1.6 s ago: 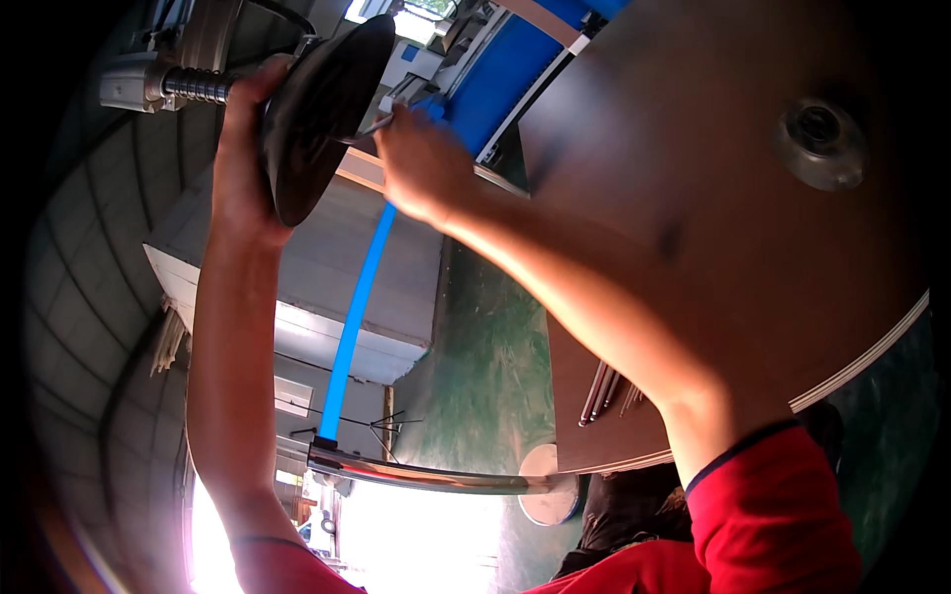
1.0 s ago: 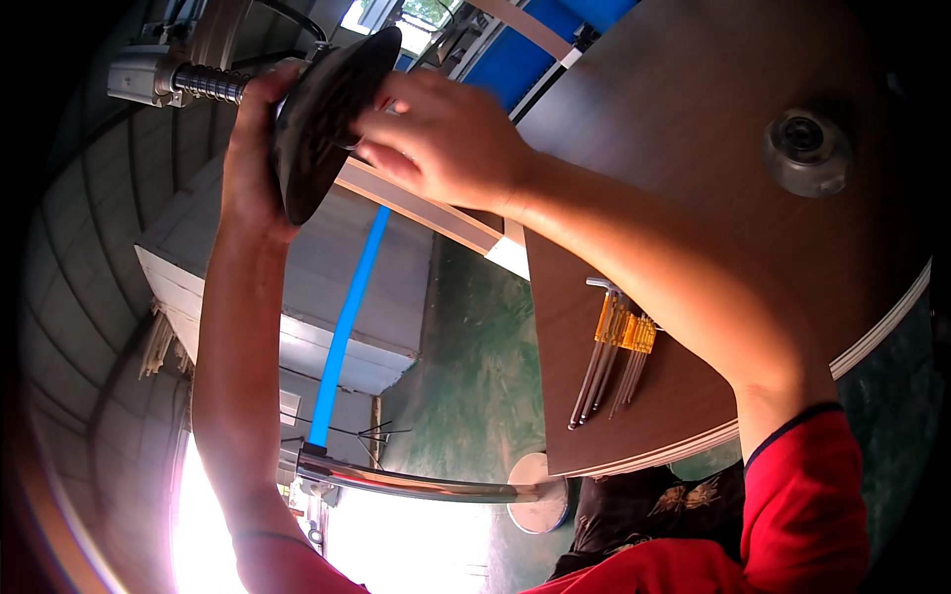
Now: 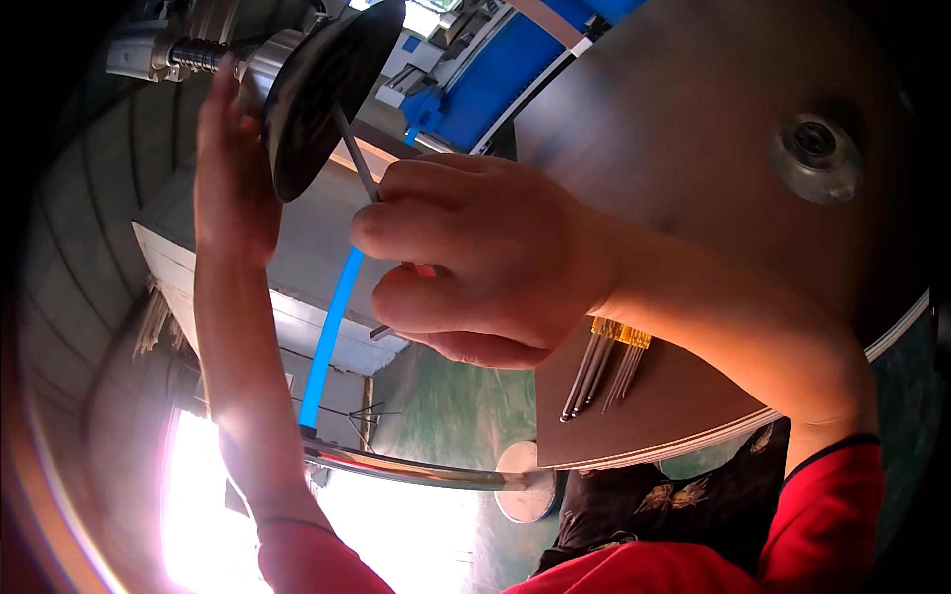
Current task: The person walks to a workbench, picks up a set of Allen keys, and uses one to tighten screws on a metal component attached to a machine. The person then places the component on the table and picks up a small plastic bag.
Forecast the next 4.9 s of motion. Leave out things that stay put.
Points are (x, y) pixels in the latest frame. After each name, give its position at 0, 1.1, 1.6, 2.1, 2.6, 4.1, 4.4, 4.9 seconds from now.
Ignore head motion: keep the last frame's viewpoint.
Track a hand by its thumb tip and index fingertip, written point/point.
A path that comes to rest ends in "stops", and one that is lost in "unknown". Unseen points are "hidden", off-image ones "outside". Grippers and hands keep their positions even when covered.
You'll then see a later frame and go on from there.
long silver Allen key: (369, 181) (412, 148) (422, 138) (415, 127) (403, 139) (454, 144) (458, 175) (444, 119)
left hand: (221, 85)/(272, 78) (371, 124)/(407, 137) (393, 118)/(426, 131) (385, 111)/(423, 124) (340, 104)/(386, 100) (361, 88)/(373, 92) (355, 97)/(356, 111) (335, 78)/(365, 71)
right hand: (424, 312)/(431, 297) (473, 252)/(445, 234) (456, 195)/(485, 238) (474, 175)/(494, 183) (439, 187)/(483, 217) (498, 188)/(507, 170) (466, 201)/(496, 204) (510, 188)/(535, 184)

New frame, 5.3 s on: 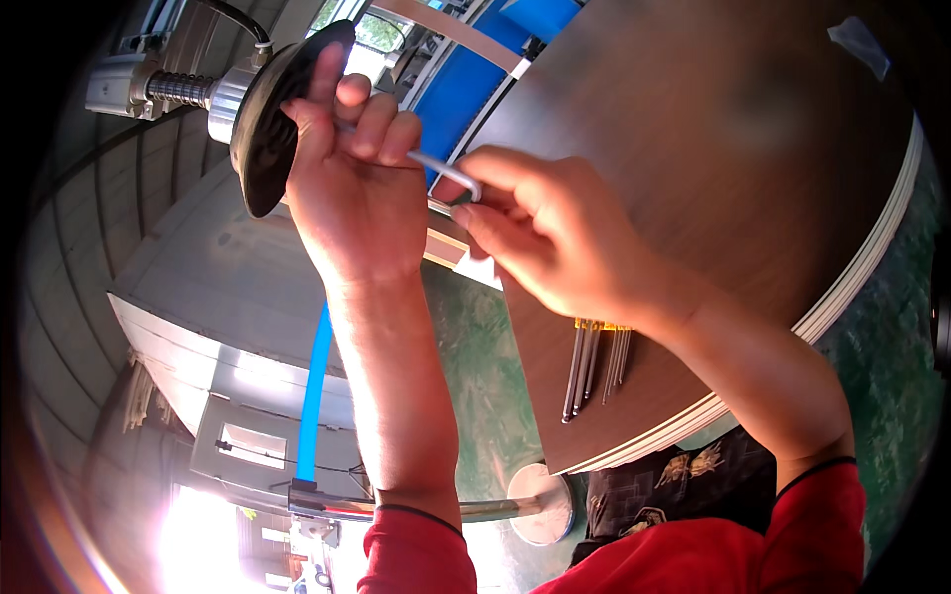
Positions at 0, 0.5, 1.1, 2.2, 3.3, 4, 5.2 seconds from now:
long silver Allen key: (413, 154) (406, 151) (391, 162) (376, 133) (424, 144) (418, 127) (407, 140)
left hand: (290, 100)/(335, 66) (304, 111)/(337, 103) (306, 113)/(352, 102) (314, 116)/(350, 108) (353, 101)/(377, 107) (335, 104)/(368, 93) (239, 166)/(287, 88)
right hand: (461, 224)/(456, 202) (478, 197)/(474, 150) (485, 205)/(461, 185) (478, 177)/(460, 146) (482, 192)/(483, 143) (488, 166)/(472, 145) (486, 173)/(474, 167)

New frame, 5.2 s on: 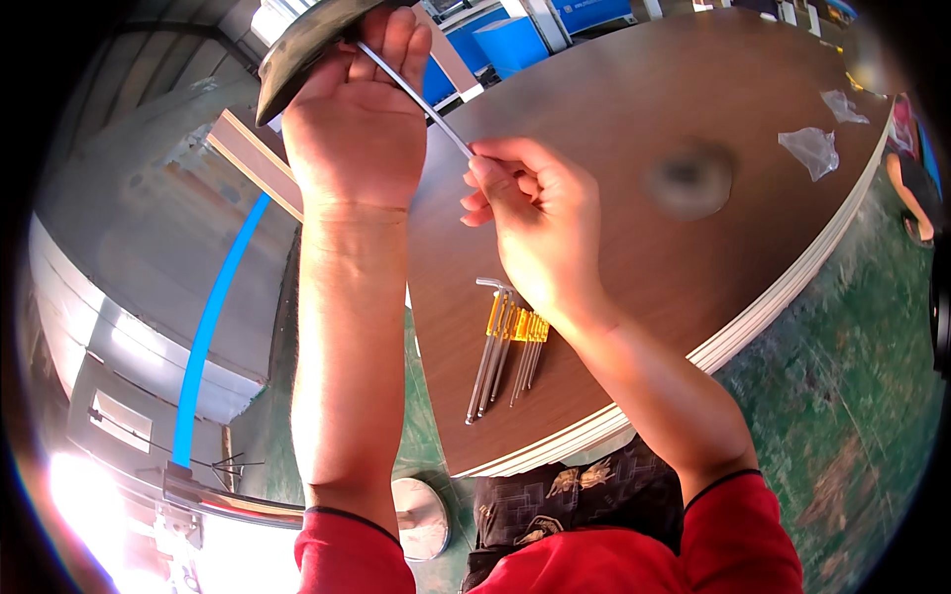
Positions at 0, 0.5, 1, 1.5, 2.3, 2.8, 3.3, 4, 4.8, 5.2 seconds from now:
long silver Allen key: (425, 108) (480, 156) (435, 102) (415, 103) (415, 106) (420, 99) (430, 97) (411, 130) (432, 119) (431, 115)
left hand: (282, 53)/(361, 8) (346, 98)/(360, 80) (339, 71)/(360, 72) (354, 35)/(382, 39) (365, 28)/(385, 39) (363, 33)/(383, 46) (347, 43)/(371, 46) (333, 63)/(359, 58) (374, 50)/(384, 63) (340, 68)/(350, 72)
right hand: (484, 162)/(472, 154) (542, 194)/(528, 192) (490, 135)/(473, 135) (459, 124)/(440, 128) (497, 117)/(485, 117) (446, 170)/(465, 146) (503, 98)/(440, 138) (425, 152)/(431, 149) (434, 127)/(437, 140) (426, 152)/(422, 155)

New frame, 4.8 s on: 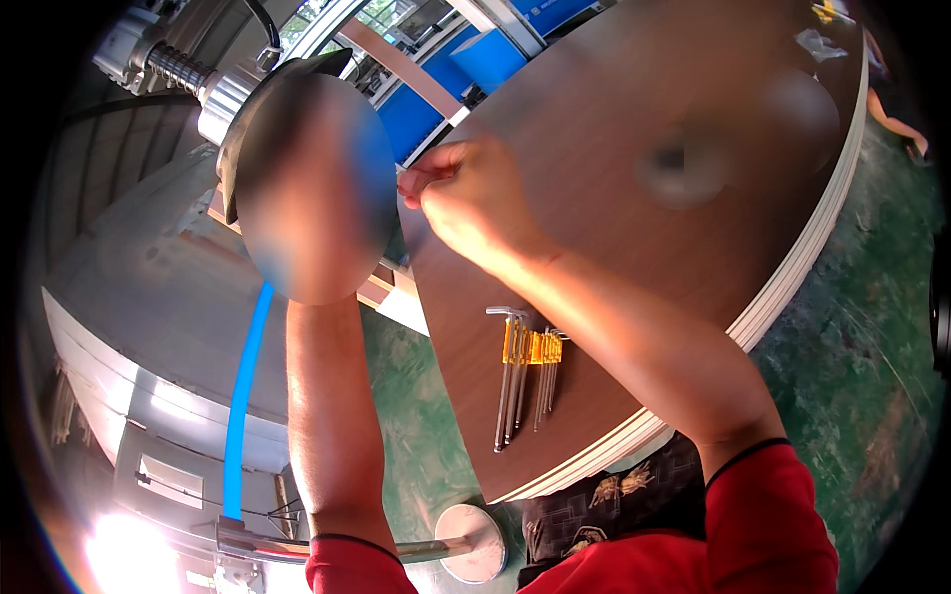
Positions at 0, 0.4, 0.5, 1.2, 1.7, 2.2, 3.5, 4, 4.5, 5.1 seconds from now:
long silver Allen key: (401, 172) (399, 169) (398, 168) (394, 162) (383, 174) (380, 169) (424, 176) (332, 149) (353, 183) (361, 149)
small black screws: hidden hidden hidden hidden hidden hidden (355, 185) (319, 204) hidden hidden
left hand: (329, 121)/(343, 129) (305, 142)/(317, 141) (307, 135)/(326, 134) (334, 114)/(360, 110) (323, 115)/(356, 114) (325, 115)/(357, 110) (332, 165)/(344, 177) (299, 177)/(319, 167) (305, 133)/(308, 135) (300, 129)/(309, 125)
right hand: (404, 180)/(412, 190) (402, 206)/(399, 210) (401, 197)/(400, 206) (414, 169)/(403, 181) (397, 188)/(396, 196) (386, 174)/(389, 197) (445, 195)/(463, 196) (345, 164)/(357, 175) (371, 184)/(364, 204) (403, 183)/(411, 188)

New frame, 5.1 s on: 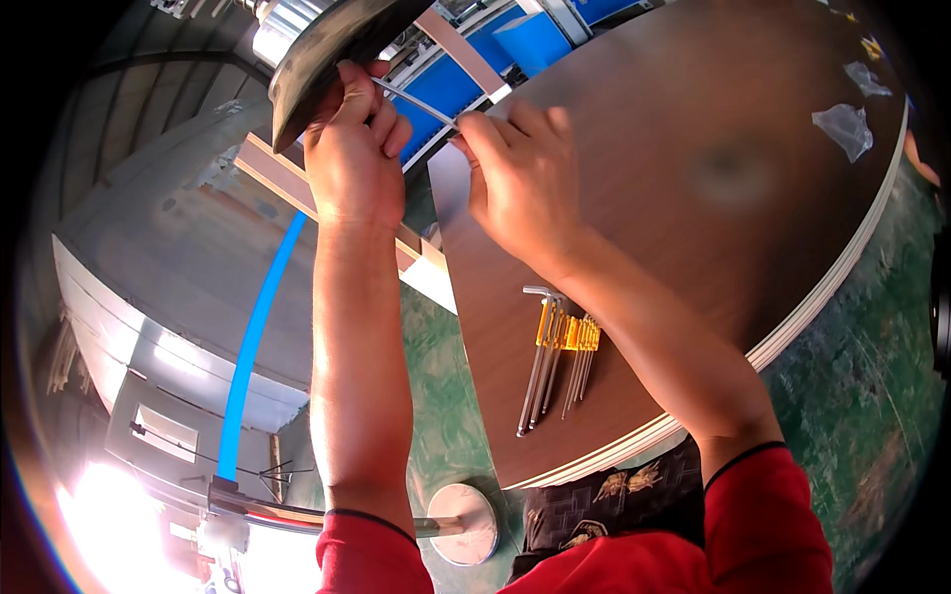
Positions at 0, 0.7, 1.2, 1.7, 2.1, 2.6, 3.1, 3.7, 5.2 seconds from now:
long silver Allen key: (418, 102) (430, 111) (403, 136) (409, 142) (414, 120) (420, 105) (406, 101) (405, 107) (408, 126)
small black screws: hidden hidden hidden hidden (353, 112) (359, 119) (352, 120) (366, 126) hidden
left hand: (352, 73)/(363, 70) (349, 72)/(376, 79) (353, 79)/(377, 90) (349, 85)/(384, 81) (321, 91)/(361, 59) (339, 81)/(348, 73) (331, 89)/(348, 71) (345, 85)/(359, 75) (358, 77)/(388, 87)
right hand: (459, 144)/(467, 151) (451, 155)/(471, 164) (424, 175)/(438, 183) (419, 146)/(413, 173) (413, 152)/(438, 148) (437, 119)/(442, 140) (427, 116)/(434, 127) (433, 121)/(432, 132) (424, 160)/(437, 148)

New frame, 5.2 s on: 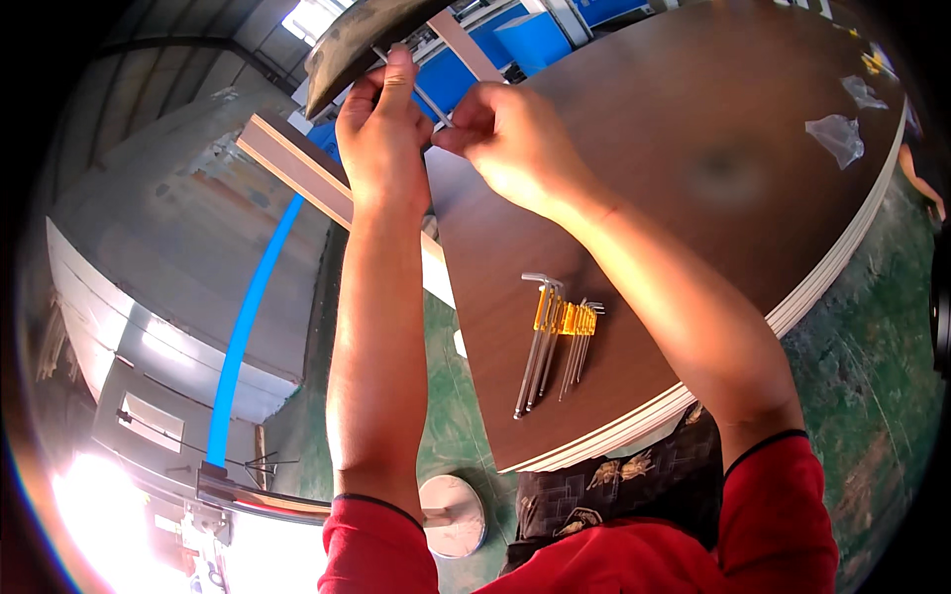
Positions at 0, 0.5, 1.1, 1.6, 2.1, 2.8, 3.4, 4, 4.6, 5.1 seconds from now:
long silver Allen key: (432, 107) (448, 115) (452, 102) (651, 219) (704, 274) (622, 220) (455, 125) (424, 116) (446, 127) (441, 126)
small black screws: hidden hidden (397, 95) (548, 231) (620, 267) (627, 273) stops
left hand: (391, 56)/(416, 69) (384, 60)/(422, 57) (371, 62)/(398, 51) (564, 225)/(568, 232) (626, 285)/(623, 257) (457, 203)/(534, 195) (389, 84)/(412, 81) (358, 71)/(377, 62) (370, 67)/(398, 68) (400, 71)/(412, 91)
right hand: (445, 140)/(456, 130) (449, 105)/(441, 131) (462, 125)/(472, 139) (666, 241)/(667, 249) (710, 290)/(707, 296) (642, 236)/(634, 242) (494, 161)/(485, 182) (454, 142)/(446, 164) (498, 137)/(493, 141) (489, 192)/(475, 136)

